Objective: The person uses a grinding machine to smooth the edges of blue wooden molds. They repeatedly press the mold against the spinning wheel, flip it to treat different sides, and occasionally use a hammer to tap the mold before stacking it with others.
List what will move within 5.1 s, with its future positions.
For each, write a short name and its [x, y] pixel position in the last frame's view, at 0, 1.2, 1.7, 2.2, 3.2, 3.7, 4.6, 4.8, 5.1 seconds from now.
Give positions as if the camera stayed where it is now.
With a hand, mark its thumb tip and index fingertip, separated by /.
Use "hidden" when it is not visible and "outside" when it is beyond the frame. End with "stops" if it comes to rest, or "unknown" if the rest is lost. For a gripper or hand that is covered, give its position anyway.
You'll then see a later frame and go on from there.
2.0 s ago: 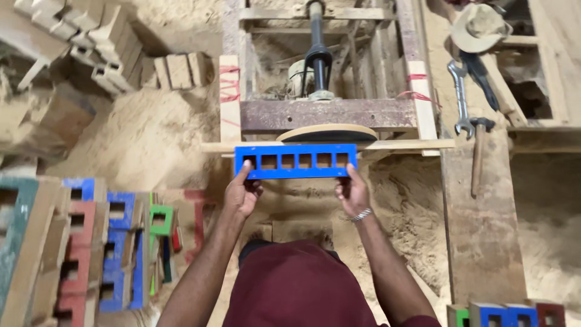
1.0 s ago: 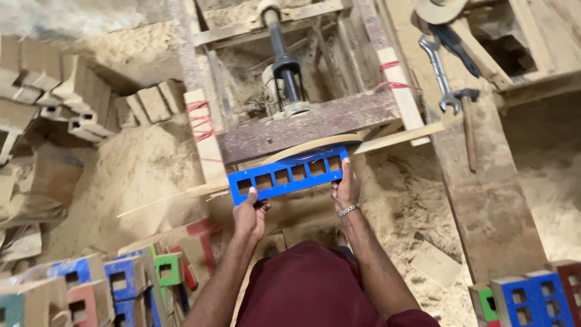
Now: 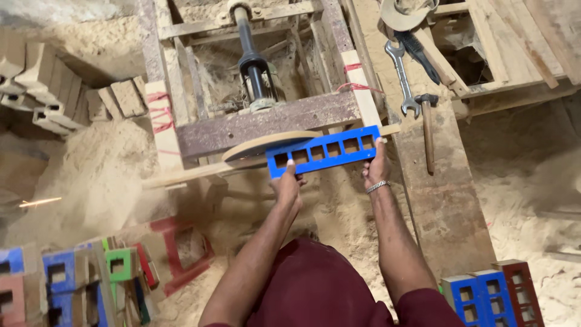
blue wooden mold with six square holes: [324, 151] [267, 243] [268, 259] [263, 226] [235, 166] [279, 167] [341, 152] [369, 197] [394, 224]
left hand: [291, 161]/[294, 168] [211, 247]/[221, 237] [205, 262]/[211, 245] [213, 232]/[218, 229] [194, 179]/[201, 182] [242, 180]/[248, 183] [302, 165]/[309, 170] [315, 218]/[313, 203] [343, 245]/[342, 231]
right hand: [382, 138]/[370, 143] [332, 263]/[334, 241] [327, 278]/[343, 250] [315, 221]/[318, 213] [293, 156]/[284, 168] [340, 154]/[333, 162] [404, 146]/[384, 157] [445, 190]/[422, 182] [468, 212]/[451, 205]

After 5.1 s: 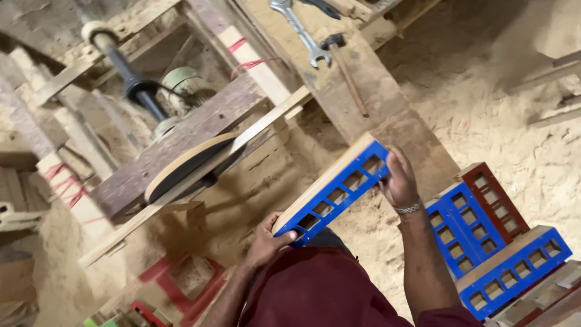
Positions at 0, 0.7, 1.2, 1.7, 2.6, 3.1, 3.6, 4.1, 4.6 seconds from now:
blue wooden mold with six square holes: [333, 193] [343, 155] [350, 145] [350, 135] [355, 136] [347, 144] [344, 189] [315, 227] [288, 240]
hammer with wooden handle: [347, 73] [351, 64] [399, 74] [392, 115] [409, 113] [417, 120] [408, 130] [403, 142] [403, 142]
left hand: [296, 233]/[293, 219] [322, 188]/[318, 186] [326, 171]/[329, 174] [328, 163]/[326, 167] [332, 165]/[330, 169] [323, 176]/[322, 175] [292, 229]/[292, 219] [256, 265]/[257, 250] [237, 274]/[236, 257]
right hand: [391, 152]/[377, 151] [356, 94]/[369, 91] [391, 109]/[390, 113] [394, 141]/[395, 134] [399, 136]/[409, 126] [408, 139]/[406, 141] [411, 141]/[404, 136] [405, 187]/[366, 169] [347, 214]/[341, 182]

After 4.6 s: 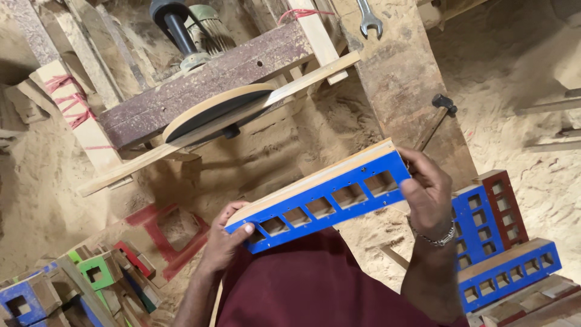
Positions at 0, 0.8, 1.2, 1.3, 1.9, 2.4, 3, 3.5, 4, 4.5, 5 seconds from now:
blue wooden mold with six square holes: [320, 198] [343, 209] [336, 192] [323, 190] [273, 197] [169, 240] [138, 263] [56, 235] [26, 188] [36, 167] [37, 168]
hammer with wooden handle: [432, 127] [432, 127] [432, 127] [432, 127] [437, 124] [433, 138] [391, 156] [326, 207] [133, 192] [57, 160] [43, 141]
left hand: [253, 225]/[251, 208] [282, 226]/[270, 190] [330, 245]/[318, 186] [337, 238]/[331, 197] [284, 214]/[272, 199] [173, 249]/[169, 244] [145, 266]/[137, 262] [72, 234]/[65, 238] [30, 188]/[27, 192] [37, 169]/[34, 178] [38, 171]/[33, 178]
right hand: [405, 178]/[396, 146] [412, 195]/[411, 178] [413, 193]/[400, 184] [401, 194]/[387, 183] [403, 152]/[414, 150] [410, 151]/[415, 156] [371, 184]/[377, 180] [306, 242]/[310, 227] [137, 237]/[138, 202] [62, 201]/[43, 172] [59, 188]/[34, 166]

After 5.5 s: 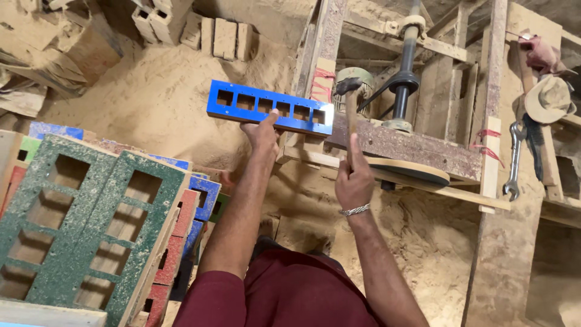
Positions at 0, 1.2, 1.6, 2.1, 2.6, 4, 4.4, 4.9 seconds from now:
blue wooden mold with six square holes: [271, 108] [273, 111] [274, 112] [271, 115] [299, 148] [413, 280] [394, 226] [371, 186]
hammer with wooden handle: [351, 123] [367, 115] [358, 115] [353, 133] [525, 268] [504, 258] stops
left hand: [276, 113]/[254, 114] [278, 114]/[256, 113] [277, 114]/[253, 111] [277, 116]/[255, 112] [292, 153]/[287, 150] [412, 298]/[406, 268] [361, 225]/[355, 216] [346, 188]/[343, 184]
right hand: [342, 155]/[357, 131] [347, 153]/[364, 133] [345, 157]/[365, 135] [345, 167]/[363, 145] [486, 274]/[510, 273] [462, 303]/[457, 283] [464, 242]/[440, 236] [430, 196]/[414, 205]

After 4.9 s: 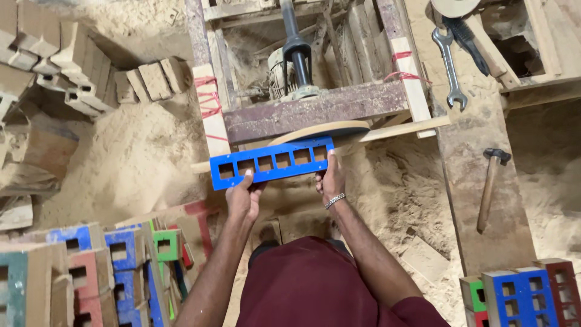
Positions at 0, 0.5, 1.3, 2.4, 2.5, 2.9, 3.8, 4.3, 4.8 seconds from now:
blue wooden mold with six square holes: [272, 162] [298, 147] [382, 133] [265, 152] [273, 150] [334, 145] [394, 221] [392, 245] [337, 218]
left hand: [249, 173]/[250, 169] [276, 159]/[272, 154] [363, 140]/[352, 138] [241, 162]/[245, 161] [249, 162]/[252, 160] [313, 157]/[307, 152] [371, 245]/[376, 223] [384, 264]/[377, 223] [327, 199]/[327, 195]
right hand: [333, 151]/[323, 165] [362, 134]/[349, 143] [450, 118]/[434, 131] [325, 139]/[317, 153] [335, 137]/[326, 145] [395, 128]/[382, 143] [453, 239]/[450, 205] [449, 273]/[435, 228] [346, 192]/[335, 185]

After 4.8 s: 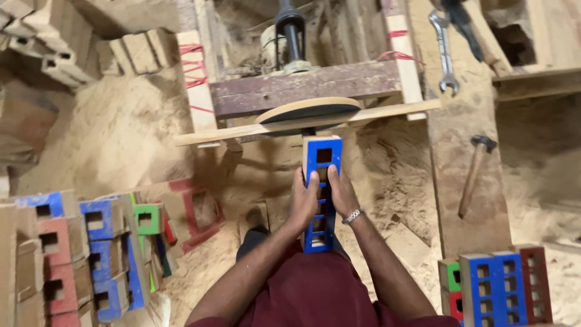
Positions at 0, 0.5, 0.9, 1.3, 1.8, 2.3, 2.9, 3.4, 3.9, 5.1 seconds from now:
blue wooden mold with six square holes: [321, 193] [296, 174] [294, 165] [297, 164] [308, 163] [319, 159] [328, 156] [339, 159] [298, 178] [322, 153]
left hand: [313, 173]/[314, 170] [280, 142]/[290, 149] [280, 133]/[289, 141] [286, 133]/[292, 142] [297, 134]/[299, 140] [307, 131]/[310, 138] [316, 127]/[312, 131] [327, 155]/[325, 139] [288, 157]/[292, 155] [311, 124]/[311, 132]
right hand: [332, 166]/[322, 161] [303, 138]/[294, 146] [300, 128]/[299, 141] [305, 131]/[303, 144] [316, 129]/[312, 141] [326, 126]/[321, 135] [337, 122]/[330, 130] [348, 150]/[345, 146] [309, 147]/[301, 151] [330, 119]/[325, 128]

